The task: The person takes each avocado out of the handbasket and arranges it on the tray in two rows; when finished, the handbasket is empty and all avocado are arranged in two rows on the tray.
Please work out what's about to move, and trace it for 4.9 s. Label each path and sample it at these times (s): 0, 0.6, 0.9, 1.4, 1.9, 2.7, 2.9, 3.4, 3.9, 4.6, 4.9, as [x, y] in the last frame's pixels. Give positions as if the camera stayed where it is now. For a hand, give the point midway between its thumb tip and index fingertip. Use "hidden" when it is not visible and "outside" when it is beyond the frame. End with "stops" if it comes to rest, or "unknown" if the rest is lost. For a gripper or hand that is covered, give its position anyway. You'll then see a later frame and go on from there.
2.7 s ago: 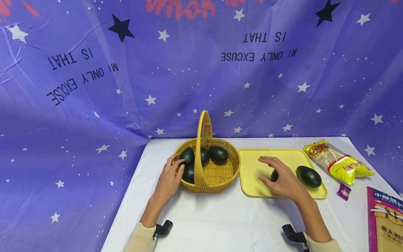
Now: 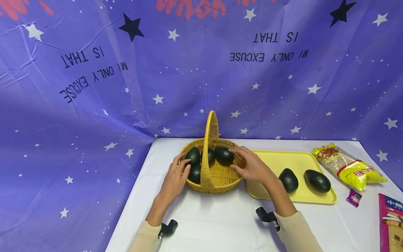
dark green avocado: [224, 155] [224, 155] [224, 155] [223, 155] [223, 156] [223, 156] [223, 155] [224, 155] [224, 154] [229, 152] [232, 151]
right hand: [229, 159] [224, 157] [222, 157] [221, 155] [220, 156] [221, 158] [220, 158] [220, 158] [221, 157] [226, 155] [229, 154]

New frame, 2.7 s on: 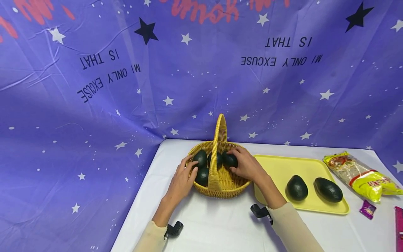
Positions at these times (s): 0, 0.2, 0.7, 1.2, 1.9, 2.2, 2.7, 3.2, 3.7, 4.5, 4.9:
dark green avocado: [231, 159] [231, 159] [231, 158] [232, 158] [237, 155] [240, 155] [246, 156] [249, 159] [255, 161] [263, 164] [265, 166]
right hand: [228, 161] [228, 161] [228, 161] [229, 160] [234, 158] [237, 157] [243, 158] [246, 161] [252, 163] [261, 167] [263, 168]

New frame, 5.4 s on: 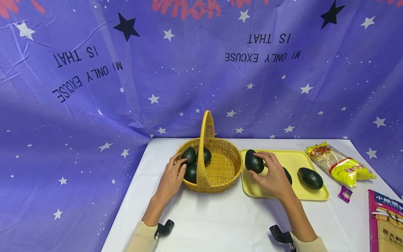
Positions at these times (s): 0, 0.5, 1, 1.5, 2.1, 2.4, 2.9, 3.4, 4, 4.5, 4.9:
dark green avocado: [254, 162] [255, 166] [255, 170] [255, 173] stops
right hand: [253, 164] [253, 168] [253, 173] [252, 175] [252, 178] [251, 179] [252, 179] [251, 179] [251, 177] [252, 171] [251, 168]

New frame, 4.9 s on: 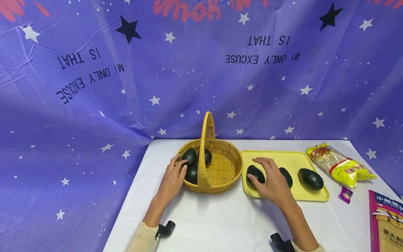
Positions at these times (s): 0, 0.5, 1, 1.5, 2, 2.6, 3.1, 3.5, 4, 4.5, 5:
right hand: [251, 169] [245, 167] [239, 167] [234, 166] [228, 164] [222, 162] [218, 161] [215, 161] [213, 161] [208, 160] [206, 159]

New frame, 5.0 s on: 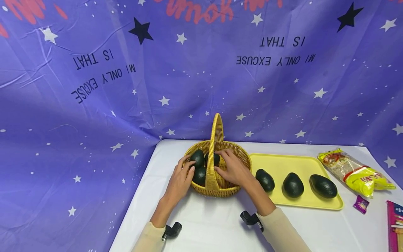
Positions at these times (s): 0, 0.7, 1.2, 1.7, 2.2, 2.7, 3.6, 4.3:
dark green avocado: [212, 159] [212, 159] [212, 158] [212, 159] [213, 160] [215, 161] [219, 160] [224, 158]

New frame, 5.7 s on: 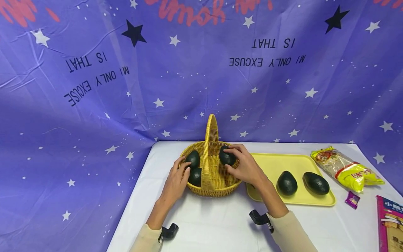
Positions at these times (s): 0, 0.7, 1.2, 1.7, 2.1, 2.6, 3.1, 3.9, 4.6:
dark green avocado: [227, 156] [233, 156] [236, 155] [241, 154] [243, 154] [248, 153] [252, 154] [257, 154] [256, 156]
right hand: [224, 159] [231, 159] [235, 157] [240, 156] [242, 155] [247, 155] [252, 155] [256, 155] [255, 157]

